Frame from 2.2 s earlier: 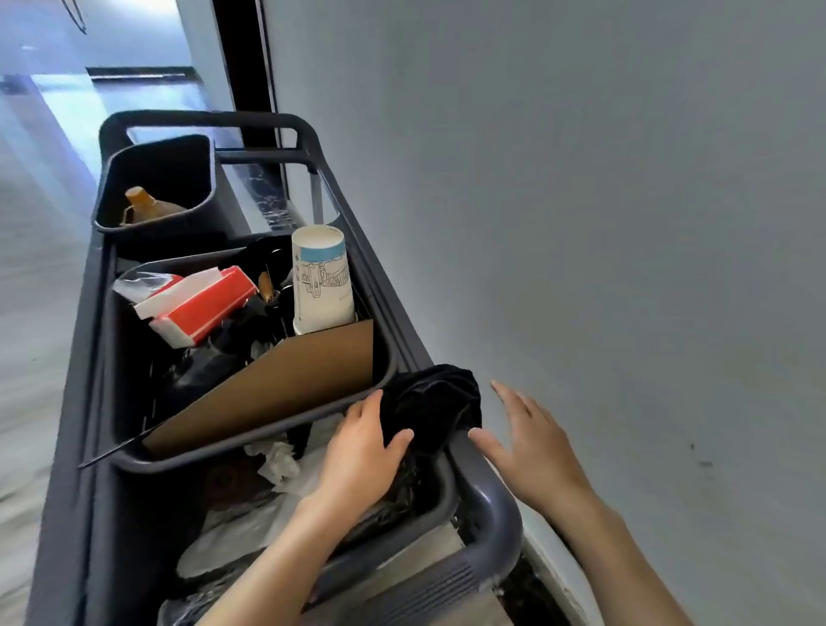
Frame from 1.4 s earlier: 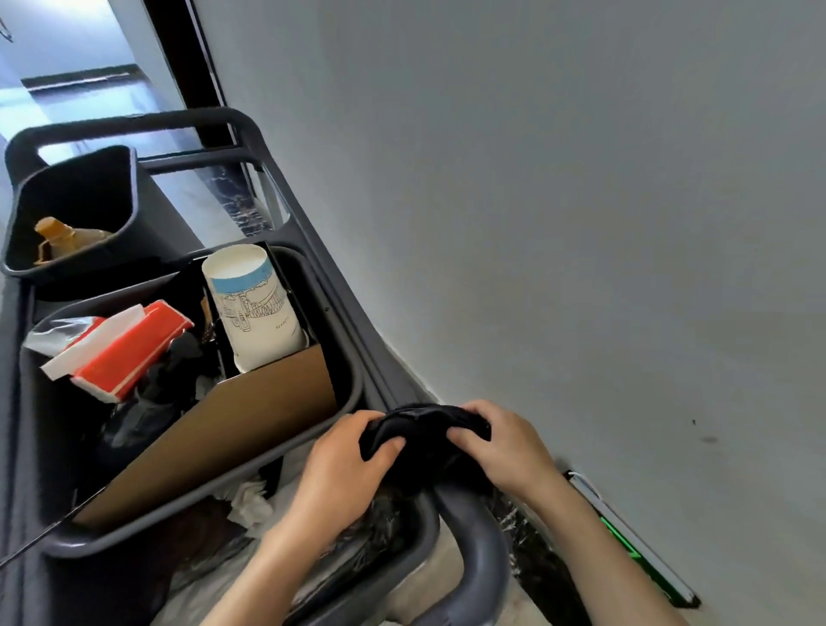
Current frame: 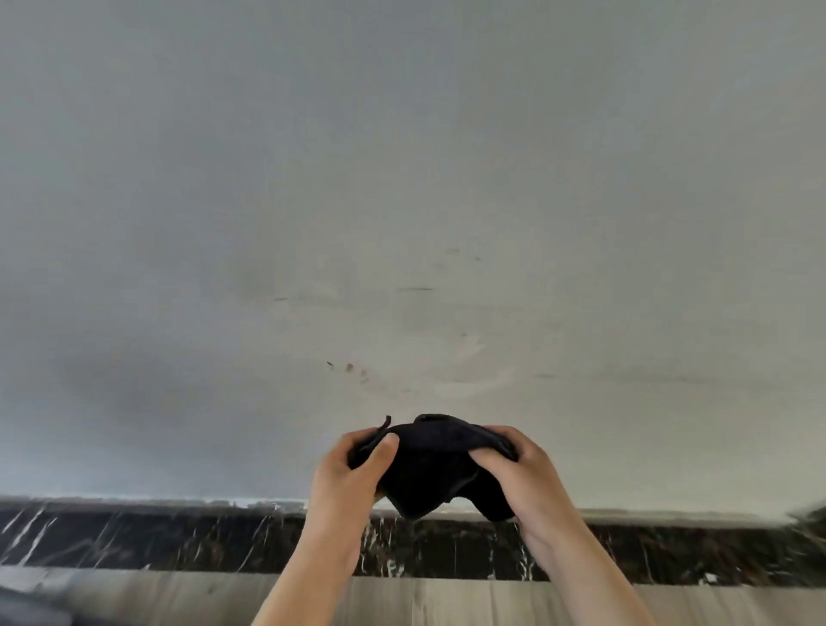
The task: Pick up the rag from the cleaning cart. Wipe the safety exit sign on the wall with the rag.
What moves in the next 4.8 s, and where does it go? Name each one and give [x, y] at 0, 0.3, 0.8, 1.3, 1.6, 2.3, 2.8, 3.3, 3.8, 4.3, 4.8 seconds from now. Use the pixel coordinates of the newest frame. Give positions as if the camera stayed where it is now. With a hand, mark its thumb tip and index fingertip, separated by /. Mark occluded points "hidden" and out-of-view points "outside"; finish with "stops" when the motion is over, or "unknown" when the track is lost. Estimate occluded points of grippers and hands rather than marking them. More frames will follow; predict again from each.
black cloth rag: [434, 462] [415, 484] [415, 511] [415, 509] [414, 509] [350, 472] [362, 474] [423, 472] [448, 474] [477, 530] [494, 487]
left hand: [388, 439]/[388, 430] [391, 471]/[388, 473] [394, 509]/[409, 510] [373, 438]/[374, 419] [388, 404]/[403, 389] stops
right hand: [470, 448]/[465, 434] [429, 479]/[423, 466] [415, 504]/[414, 493] [419, 509]/[419, 490] [417, 510]/[417, 489] [355, 498]/[348, 469] [373, 493]/[367, 471] [426, 495]/[429, 470] [447, 473]/[460, 464] [476, 524]/[480, 521] [493, 485]/[501, 471]

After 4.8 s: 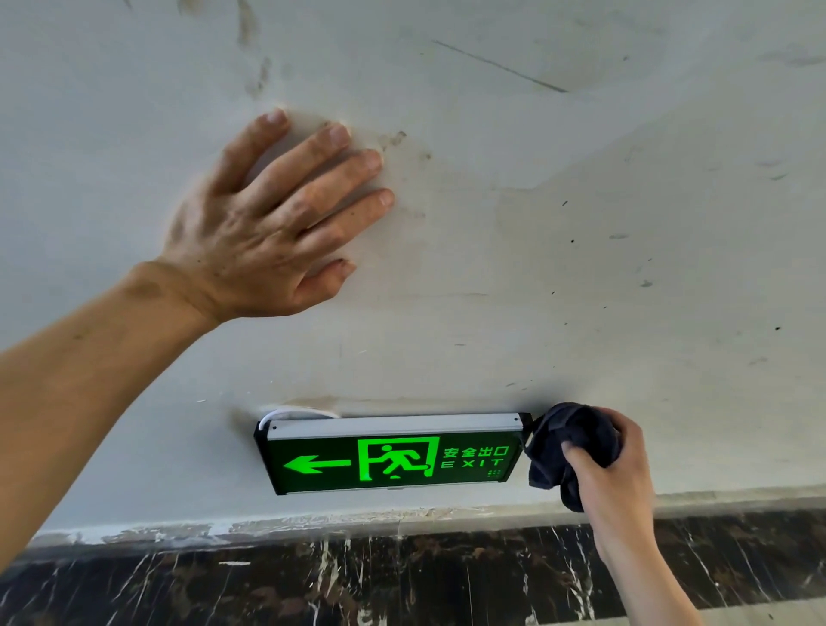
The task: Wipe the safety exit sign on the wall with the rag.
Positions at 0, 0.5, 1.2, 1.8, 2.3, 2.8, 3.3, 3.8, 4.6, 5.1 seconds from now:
black cloth rag: [570, 448] [535, 439] [510, 497] [487, 521] [415, 519] [378, 519] [329, 530] [262, 542] [519, 497] [498, 467]
right hand: [566, 443]/[588, 411] [523, 442]/[544, 414] [512, 501]/[512, 481] [489, 509]/[496, 490] [417, 500]/[425, 479] [383, 500]/[392, 478] [328, 521]/[334, 498] [260, 541]/[263, 515] [508, 497]/[536, 471] [488, 459]/[510, 439]

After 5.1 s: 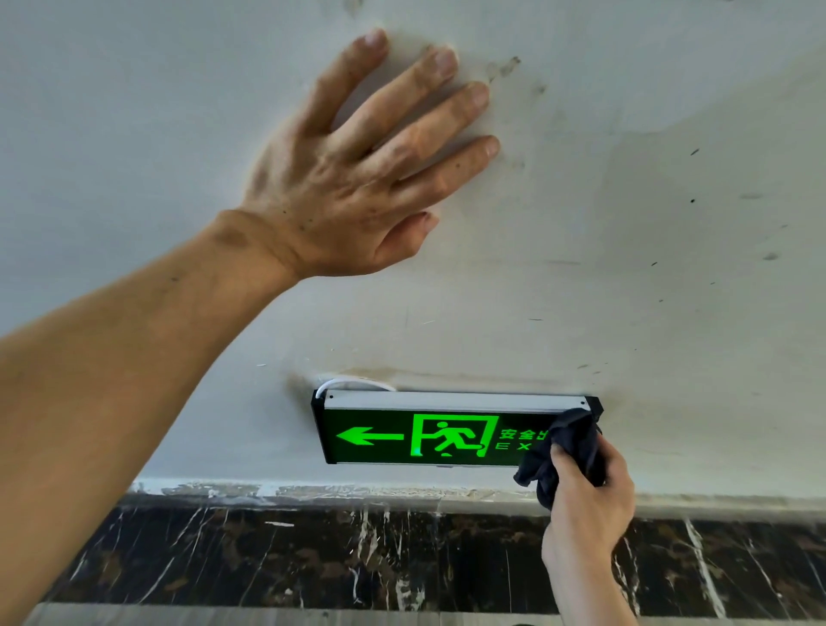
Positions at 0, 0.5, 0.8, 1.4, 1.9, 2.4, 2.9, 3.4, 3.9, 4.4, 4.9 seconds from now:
black cloth rag: [563, 453] [470, 446] [401, 445] [316, 450] [598, 495] [516, 461] [408, 461] [337, 462] [489, 504] [555, 476] [477, 476]
right hand: [550, 443]/[577, 425] [456, 440]/[476, 419] [388, 447]/[398, 418] [318, 454]/[316, 421] [580, 485]/[627, 477] [504, 454]/[524, 435] [399, 454]/[416, 431] [325, 456]/[335, 439] [477, 504]/[493, 484] [544, 468]/[565, 454] [469, 470]/[487, 452]

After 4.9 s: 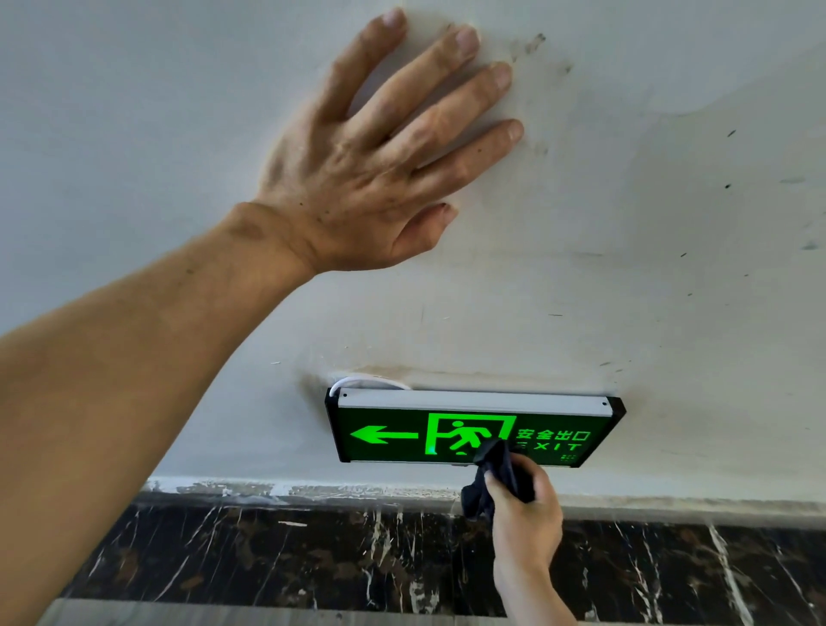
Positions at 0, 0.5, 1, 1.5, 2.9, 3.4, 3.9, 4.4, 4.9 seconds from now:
black cloth rag: [494, 476] [396, 475] [334, 480] [464, 524] [351, 513] [252, 452] [316, 394] [323, 453] [377, 527]
left hand: [444, 171]/[503, 81] [445, 170]/[500, 84] [442, 174]/[500, 87] [445, 194]/[513, 109] [319, 509]/[333, 484] [263, 455]/[218, 444] [332, 420]/[302, 385] [322, 467]/[332, 445] [360, 539]/[381, 515]
right hand: [485, 470]/[504, 452] [385, 469]/[400, 448] [329, 486]/[335, 464] [457, 514]/[469, 485] [489, 251]/[531, 143] [465, 235]/[502, 144] stops

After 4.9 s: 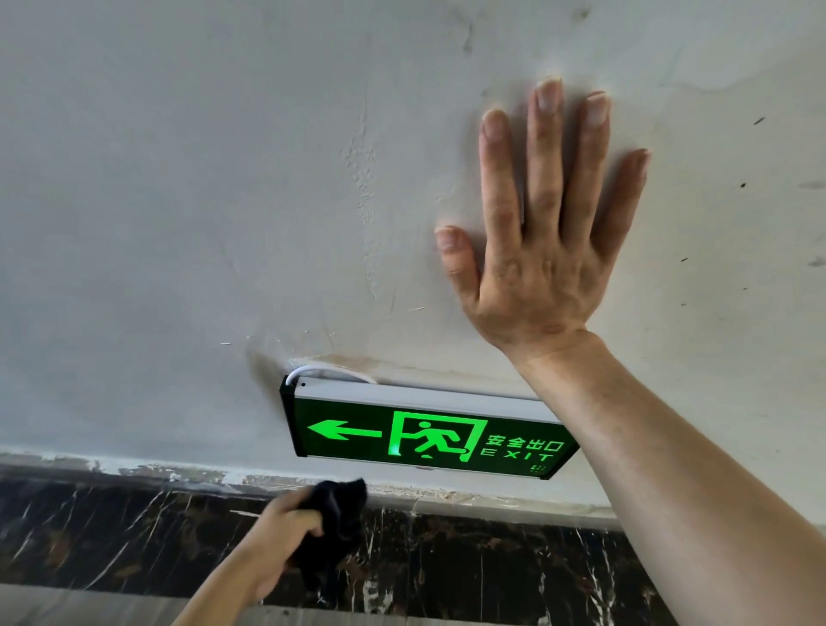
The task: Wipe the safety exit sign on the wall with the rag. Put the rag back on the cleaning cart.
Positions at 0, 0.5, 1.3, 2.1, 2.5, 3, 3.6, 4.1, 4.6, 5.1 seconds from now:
black cloth rag: [330, 527] [365, 513] [425, 571] [588, 608] hidden hidden hidden hidden hidden hidden
left hand: [311, 539]/[336, 514] [358, 537]/[360, 495] [402, 563]/[412, 529] unknown
right hand: [449, 218]/[501, 113] [453, 219]/[505, 116] [459, 573]/[463, 528] unknown

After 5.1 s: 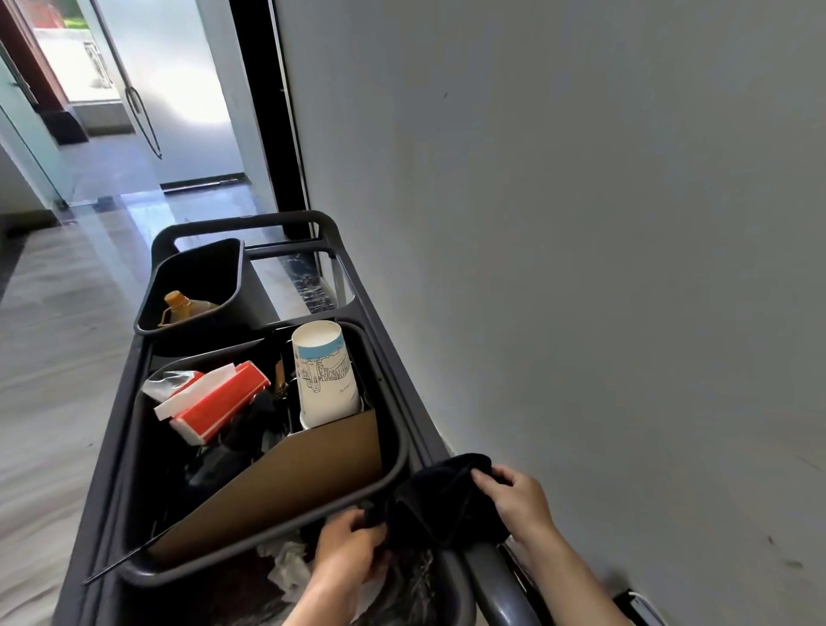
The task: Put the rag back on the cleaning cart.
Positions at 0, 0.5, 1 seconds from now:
left hand: [384, 533]/[389, 526] [359, 522]/[365, 517] [500, 464]/[489, 429]
right hand: [469, 474]/[469, 478] [488, 481]/[488, 482] [659, 499]/[661, 466]

